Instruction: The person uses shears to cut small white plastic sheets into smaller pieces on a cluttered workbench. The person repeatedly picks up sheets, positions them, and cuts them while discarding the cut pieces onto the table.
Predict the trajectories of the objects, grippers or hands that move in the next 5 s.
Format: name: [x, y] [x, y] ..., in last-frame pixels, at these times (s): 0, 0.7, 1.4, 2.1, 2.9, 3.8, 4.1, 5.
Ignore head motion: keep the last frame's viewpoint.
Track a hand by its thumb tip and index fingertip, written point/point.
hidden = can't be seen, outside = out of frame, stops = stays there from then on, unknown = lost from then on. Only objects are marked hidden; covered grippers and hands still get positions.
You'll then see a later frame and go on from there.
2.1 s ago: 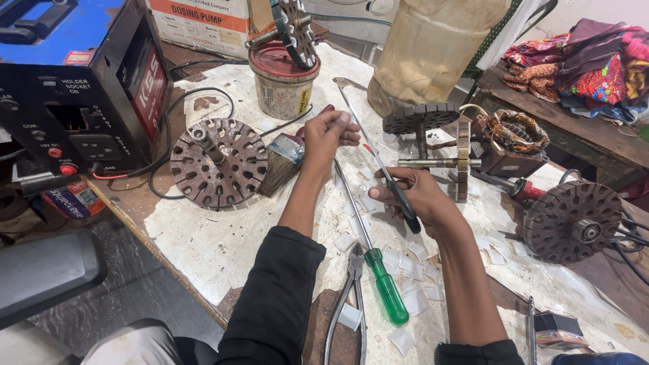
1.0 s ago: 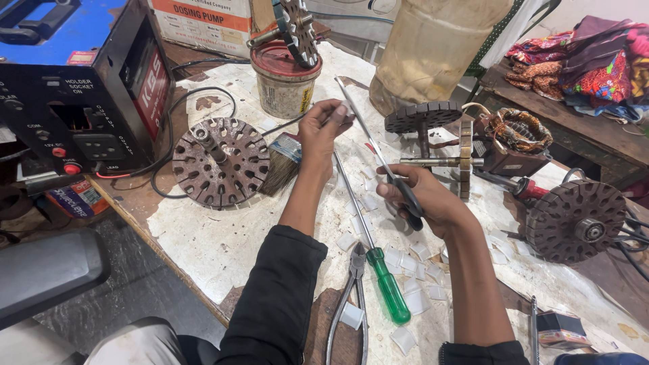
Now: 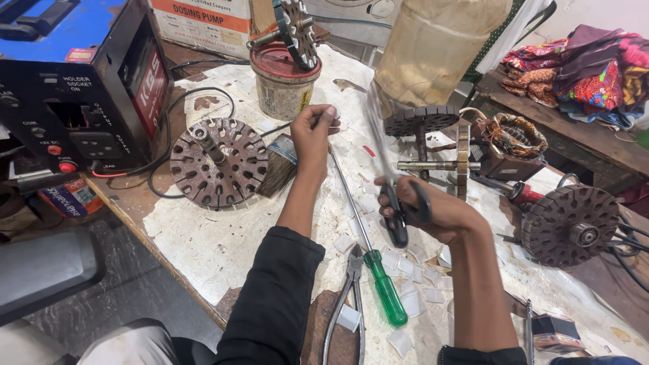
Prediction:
large black-handled shears: [388, 174] [375, 171] [380, 168] [372, 167] [366, 174] [372, 186] [372, 182] [366, 185]
small white plastic piece: [334, 114] [341, 116] [341, 115] [336, 115] [331, 127] [340, 142] [337, 137] [335, 148]
left hand: [332, 110]/[333, 110] [342, 117]/[344, 117] [339, 112]/[339, 107] [331, 116]/[335, 111] [332, 135]/[336, 129] [337, 136]/[340, 136] [332, 131]/[335, 133] [329, 144]/[333, 143]
right hand: [400, 177]/[377, 184] [362, 189]/[366, 190] [360, 185]/[374, 184] [354, 204]/[372, 192] [347, 212]/[364, 193] [355, 220]/[380, 183] [353, 217]/[369, 198] [345, 233]/[377, 197]

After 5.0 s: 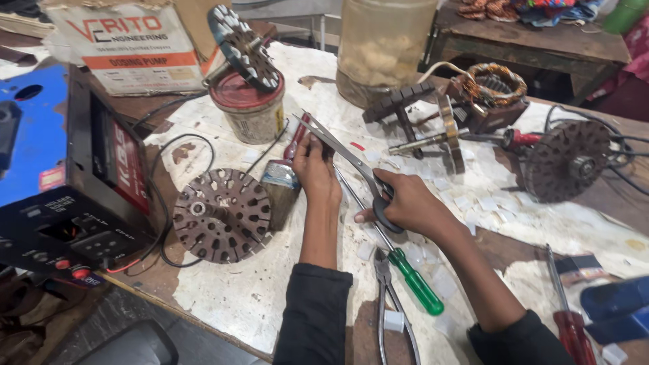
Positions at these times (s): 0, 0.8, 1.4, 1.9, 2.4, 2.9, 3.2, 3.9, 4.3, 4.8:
large black-handled shears: [363, 170] [369, 169] [364, 157] [362, 156] [361, 156] stops
left hand: [314, 138]/[317, 136] [322, 135]/[323, 134] [330, 137]/[332, 132] [328, 138]/[325, 131] [323, 132]/[319, 126] [325, 137]/[322, 127] stops
right hand: [359, 223]/[377, 177] [360, 224]/[384, 160] [352, 212]/[384, 155] [352, 210]/[378, 156] [352, 212]/[381, 155] [353, 208]/[382, 153] [358, 207]/[379, 158] [348, 209]/[377, 154] stops

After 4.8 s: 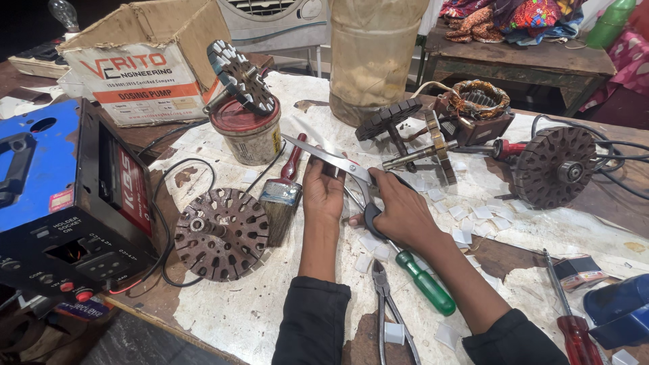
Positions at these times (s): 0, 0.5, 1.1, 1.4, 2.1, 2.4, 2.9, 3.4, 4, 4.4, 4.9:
large black-handled shears: [355, 169] [357, 169] [357, 169] [357, 170] [362, 163] [363, 162] [364, 163] [369, 160] [371, 158] [408, 162] [428, 141]
small white plastic piece: [322, 152] [325, 149] [324, 150] [324, 149] [332, 142] [334, 141] [334, 140] [338, 142] [341, 143] hidden hidden
left hand: [318, 158]/[320, 148] [325, 159]/[322, 147] [322, 155]/[321, 148] [324, 156]/[322, 146] [330, 151]/[329, 143] [332, 151]/[331, 141] [331, 152]/[331, 140] [332, 154]/[335, 138] [335, 154]/[340, 134] [346, 154]/[341, 139] [374, 199]/[357, 178]
right hand: [347, 223]/[374, 169] [350, 222]/[377, 170] [349, 220]/[371, 171] [348, 221]/[376, 170] [351, 213]/[379, 169] [354, 210]/[378, 175] [349, 213]/[383, 165] [356, 206]/[387, 163] [367, 199]/[383, 172] [373, 186]/[405, 159] [381, 173]/[415, 156]

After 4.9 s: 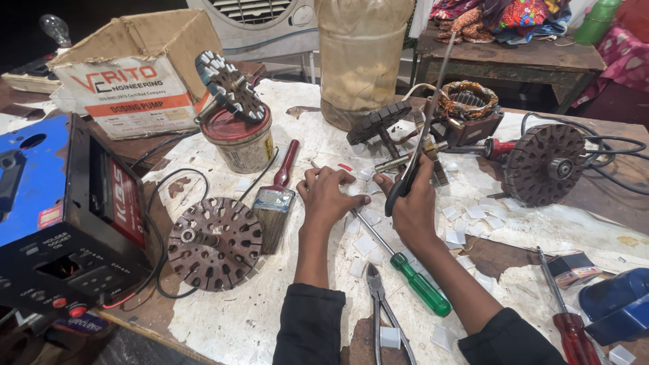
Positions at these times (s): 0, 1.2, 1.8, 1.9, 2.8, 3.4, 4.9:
large black-handled shears: [421, 142] [378, 153] [368, 158] [369, 157] [384, 147] [376, 144] [440, 106]
small white plastic piece: hidden [326, 148] [331, 148] [332, 147] [333, 159] [358, 172] hidden
left hand: [370, 202]/[352, 182] [315, 151]/[319, 150] [321, 148]/[325, 150] [322, 147]/[326, 147] [331, 153]/[331, 157] [355, 166]/[353, 164] [345, 249]/[349, 177]
right hand: [375, 176]/[409, 158] [349, 207]/[397, 151] [353, 206]/[389, 156] [355, 202]/[390, 154] [363, 190]/[402, 151] [359, 186]/[396, 147] [402, 149]/[438, 120]

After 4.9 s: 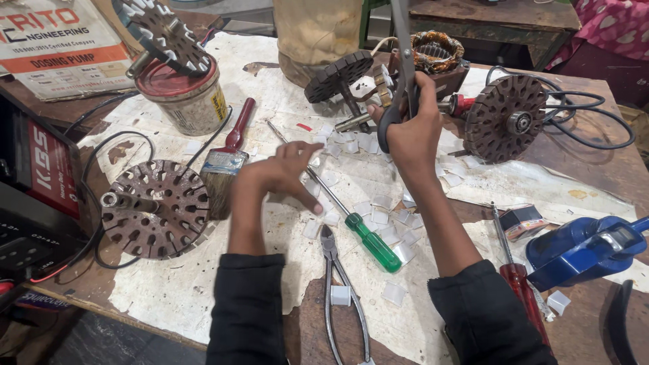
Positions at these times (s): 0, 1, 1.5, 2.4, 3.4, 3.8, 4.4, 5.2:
large black-handled shears: [407, 63] [419, 63] [418, 60] [348, 104] [321, 126] [319, 131] [329, 127] [326, 127]
green-handled screwdriver: [352, 218] [366, 205] stops
small white plastic piece: hidden hidden hidden [313, 125] [288, 115] [275, 111] [290, 109] [287, 109]
left hand: [313, 215]/[318, 143] [320, 164]/[312, 136] [331, 169]/[326, 145] [306, 122]/[307, 122] [288, 115]/[288, 110] [278, 116]/[267, 105] [294, 112]/[288, 95] [293, 118]/[293, 103]
right hand: [368, 110]/[405, 78] [379, 109]/[413, 83] [378, 107]/[412, 81] [331, 150]/[357, 112] [317, 188]/[341, 129] [315, 193]/[336, 134] [322, 184]/[345, 128] [323, 183]/[344, 128]

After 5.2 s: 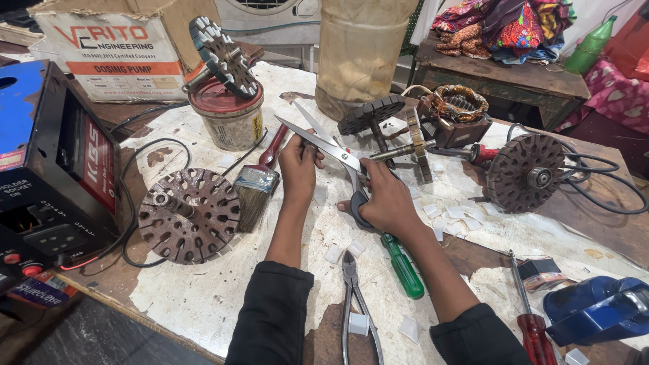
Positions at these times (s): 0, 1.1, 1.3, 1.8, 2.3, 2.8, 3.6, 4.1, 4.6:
small white plastic piece: [310, 136] [312, 134] [311, 133] [315, 134] [316, 136] [326, 136] [331, 139] [330, 137] [322, 134]
left hand: [314, 145]/[316, 131] [313, 143]/[320, 138] [314, 139]/[314, 128] [319, 141]/[321, 134] [320, 144]/[322, 139] [328, 141]/[330, 137] [329, 144]/[324, 135] [330, 140]/[327, 133] [324, 137]/[328, 126]

